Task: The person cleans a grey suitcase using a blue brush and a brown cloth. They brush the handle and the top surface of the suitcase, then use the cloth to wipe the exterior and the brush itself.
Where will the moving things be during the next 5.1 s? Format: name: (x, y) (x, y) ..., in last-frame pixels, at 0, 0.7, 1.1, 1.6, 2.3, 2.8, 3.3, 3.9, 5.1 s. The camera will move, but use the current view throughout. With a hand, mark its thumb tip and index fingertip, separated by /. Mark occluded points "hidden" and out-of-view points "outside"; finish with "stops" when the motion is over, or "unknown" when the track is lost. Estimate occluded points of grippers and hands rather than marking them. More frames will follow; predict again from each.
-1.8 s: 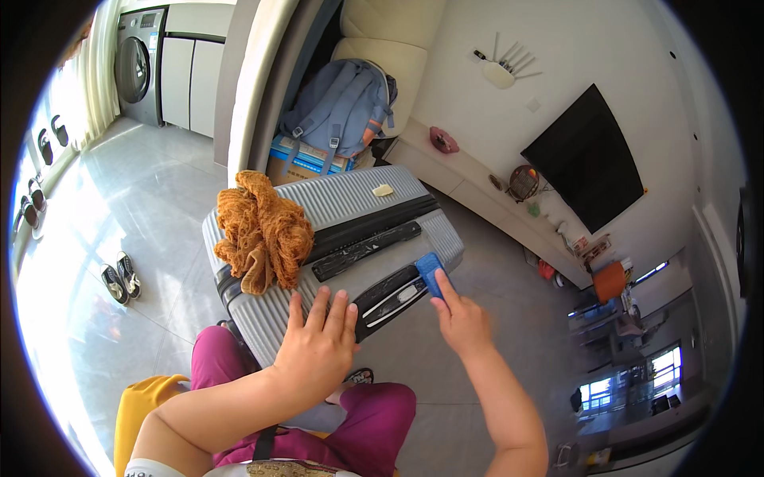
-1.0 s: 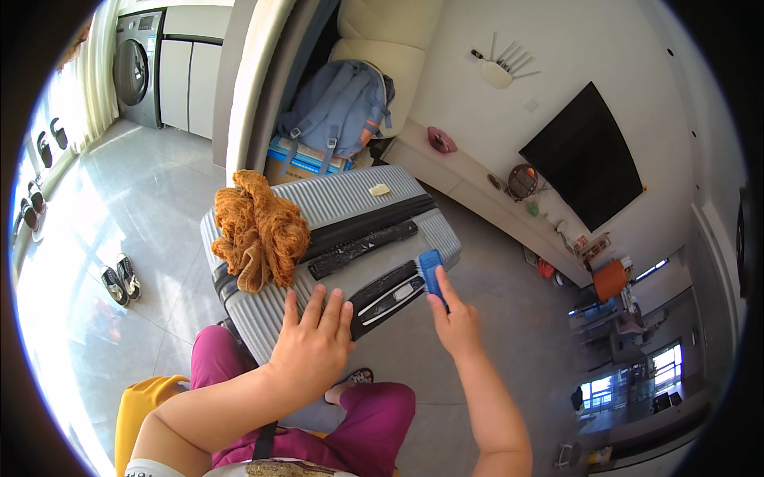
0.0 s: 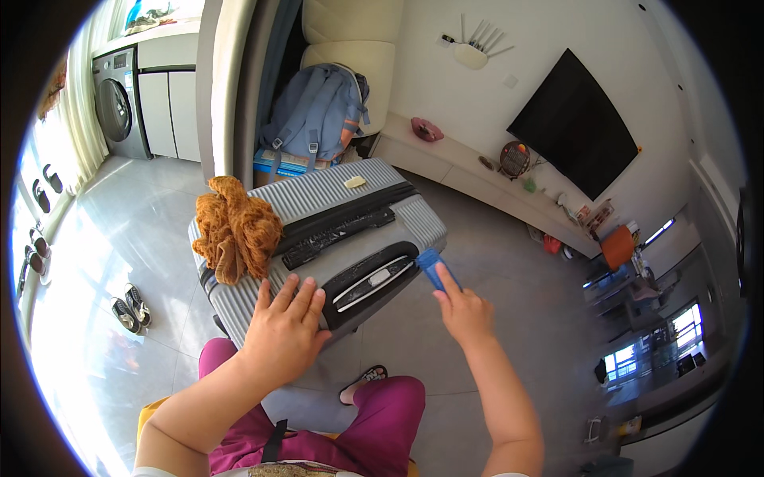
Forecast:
blue scrub brush: (439, 275) (438, 289) (343, 309) (369, 294) (391, 285) (364, 291) (342, 301) (370, 280) (372, 307)
left hand: (321, 336)/(316, 292) (315, 337)/(313, 292) (314, 336)/(307, 295) (318, 332)/(304, 298) (314, 330)/(303, 297) (305, 333)/(301, 293) (302, 332)/(301, 291) (309, 333)/(307, 293) (316, 332)/(315, 293)
right hand: (435, 293)/(440, 264) (440, 306)/(440, 281) (354, 331)/(349, 293) (364, 326)/(367, 286) (380, 301)/(401, 271) (350, 312)/(377, 283) (335, 327)/(356, 293) (368, 305)/(383, 270) (368, 320)/(390, 291)

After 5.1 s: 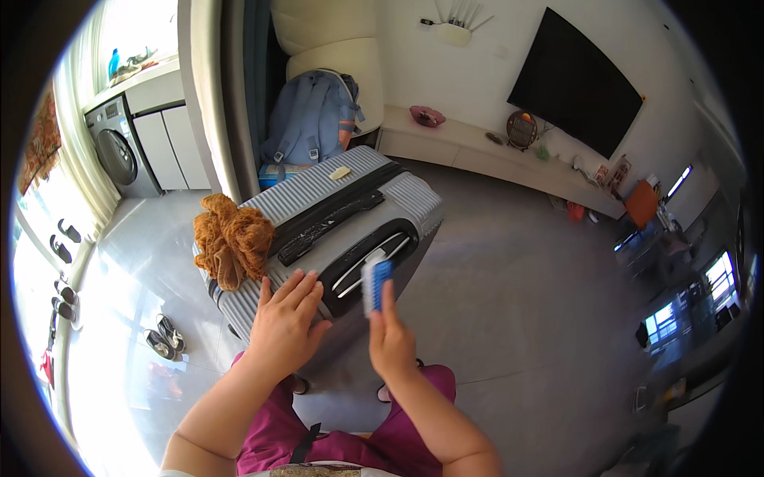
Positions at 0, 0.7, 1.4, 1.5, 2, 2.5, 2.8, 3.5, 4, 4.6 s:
blue scrub brush: (380, 296) (383, 293) (409, 268) (385, 282) (356, 287) (370, 281) (374, 265) (392, 246) (399, 213) (415, 237)
left hand: (324, 326)/(317, 287) (319, 321)/(314, 279) (311, 320)/(309, 278) (310, 319)/(309, 277) (310, 312)/(313, 275) (307, 313)/(321, 282) (310, 315)/(324, 284) (336, 307)/(329, 234) (339, 310)/(334, 239) unknown
right hand: (377, 309)/(395, 277) (391, 304)/(393, 273) (404, 277)/(406, 252) (377, 295)/(387, 270) (358, 280)/(377, 266) (367, 274)/(366, 270) (371, 261)/(384, 254) (380, 252)/(407, 228) (395, 231)/(415, 198) (410, 250)/(425, 216)

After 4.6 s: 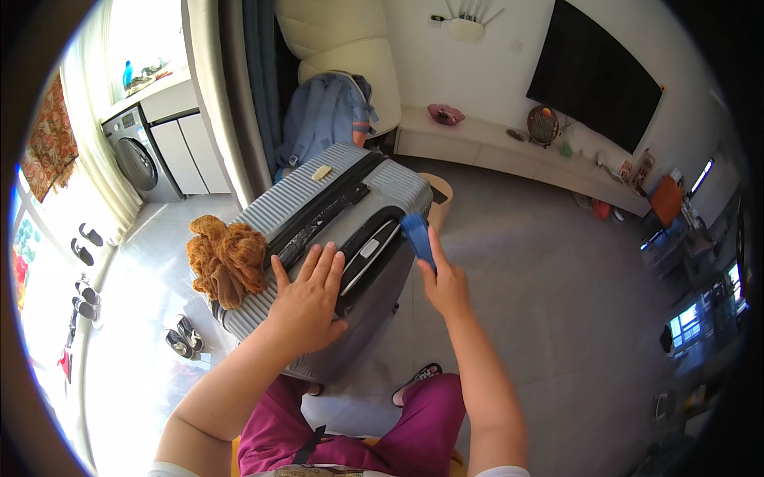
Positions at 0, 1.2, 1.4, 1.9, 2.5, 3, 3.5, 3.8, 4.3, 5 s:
blue scrub brush: (421, 246) (437, 246) (398, 282) (351, 343) (393, 278) (372, 306) (337, 289) (374, 250) (381, 242) (397, 268)
grey ribbed suitcase: hidden (320, 244) (318, 245) (325, 248) (332, 251) (327, 246) (304, 252) (301, 252) (300, 251) (318, 260)
right hand: (416, 259)/(431, 223) (440, 262)/(444, 225) (395, 299)/(418, 264) (344, 349)/(369, 322) (379, 295)/(398, 281) (366, 315)/(390, 291) (364, 295)/(361, 264) (386, 254)/(387, 229) (397, 248)/(397, 223) (377, 267)/(407, 242)

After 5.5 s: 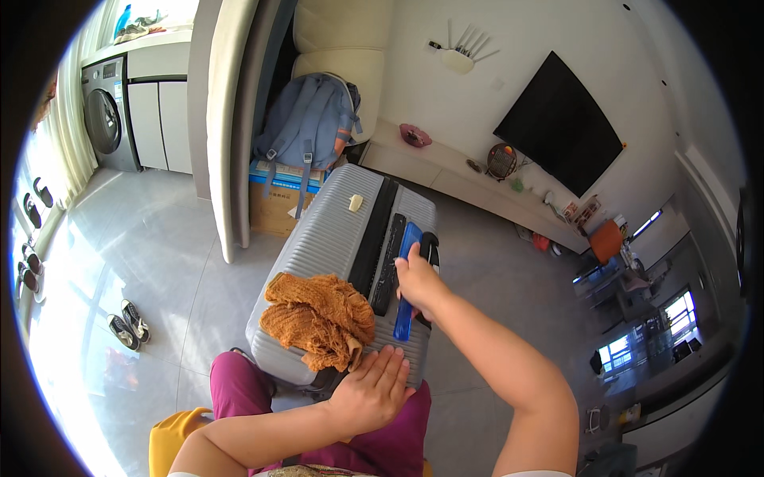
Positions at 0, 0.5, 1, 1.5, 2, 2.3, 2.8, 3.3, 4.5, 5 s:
blue scrub brush: (408, 260) (402, 285) (409, 279) (420, 258) (420, 257) (422, 251) (417, 259) (414, 260) (425, 258) (402, 264)
left hand: (408, 392)/(401, 368) (400, 395)/(397, 369) (399, 395)/(397, 370) (393, 393)/(391, 370) (386, 395)/(385, 373) (381, 392)/(381, 371) stops
right hand: (395, 263)/(418, 250) (394, 285)/(407, 263) (400, 282)/(413, 261) (416, 267)/(420, 238) (435, 272)/(423, 255) (431, 273)/(424, 254) (430, 273)/(422, 252) (430, 276)/(419, 254) (441, 273)/(431, 253) (398, 257)/(417, 243)

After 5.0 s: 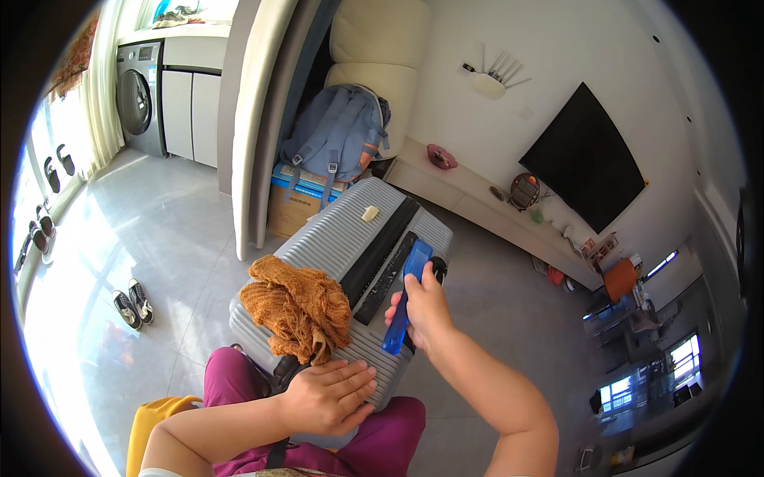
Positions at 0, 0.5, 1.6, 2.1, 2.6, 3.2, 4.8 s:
blue scrub brush: (412, 280) (421, 261) (410, 295) (402, 352) (412, 360) (369, 341) (454, 312)
brown cloth: (297, 308) (297, 308) (297, 308) (297, 308) (327, 299) (342, 282) (428, 176)
left hand: (366, 403)/(370, 385) (374, 405)/(378, 385) (372, 404)/(376, 387) (363, 399)/(370, 379) (327, 311)/(317, 276) (333, 292)/(318, 264) (425, 174)/(404, 164)
right hand: (409, 272)/(430, 261) (417, 259)/(437, 252) (410, 301)/(420, 278) (409, 371)/(416, 328) (424, 385)/(413, 363) (396, 374)/(385, 350) (451, 334)/(460, 311)

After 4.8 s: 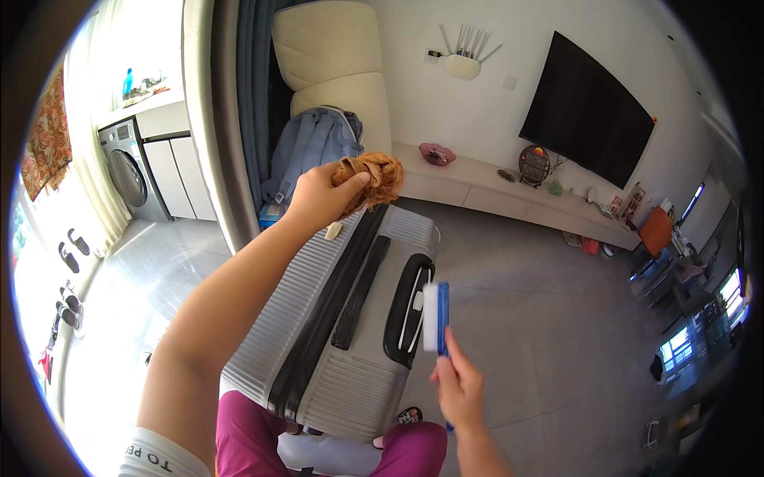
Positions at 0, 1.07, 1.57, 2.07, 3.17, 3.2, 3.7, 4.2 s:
blue scrub brush: (441, 330) (437, 292) (406, 314) (370, 352) (307, 337) (307, 337) (316, 320) (324, 333)
brown cloth: (369, 180) (373, 245) stops
left hand: (366, 179)/(348, 175) (339, 233)/(351, 225) (313, 278)/(320, 264) (300, 323)/(309, 315) (306, 352)/(280, 306) (307, 352)/(278, 303) (303, 352)/(266, 296) (309, 359)/(269, 298)
right hand: (440, 357)/(448, 327) (437, 325)/(443, 295) (410, 351)/(414, 319) (383, 389)/(381, 356) (329, 368)/(321, 342) (328, 367)/(321, 340) (344, 357)/(330, 323) (344, 365)/(335, 336)

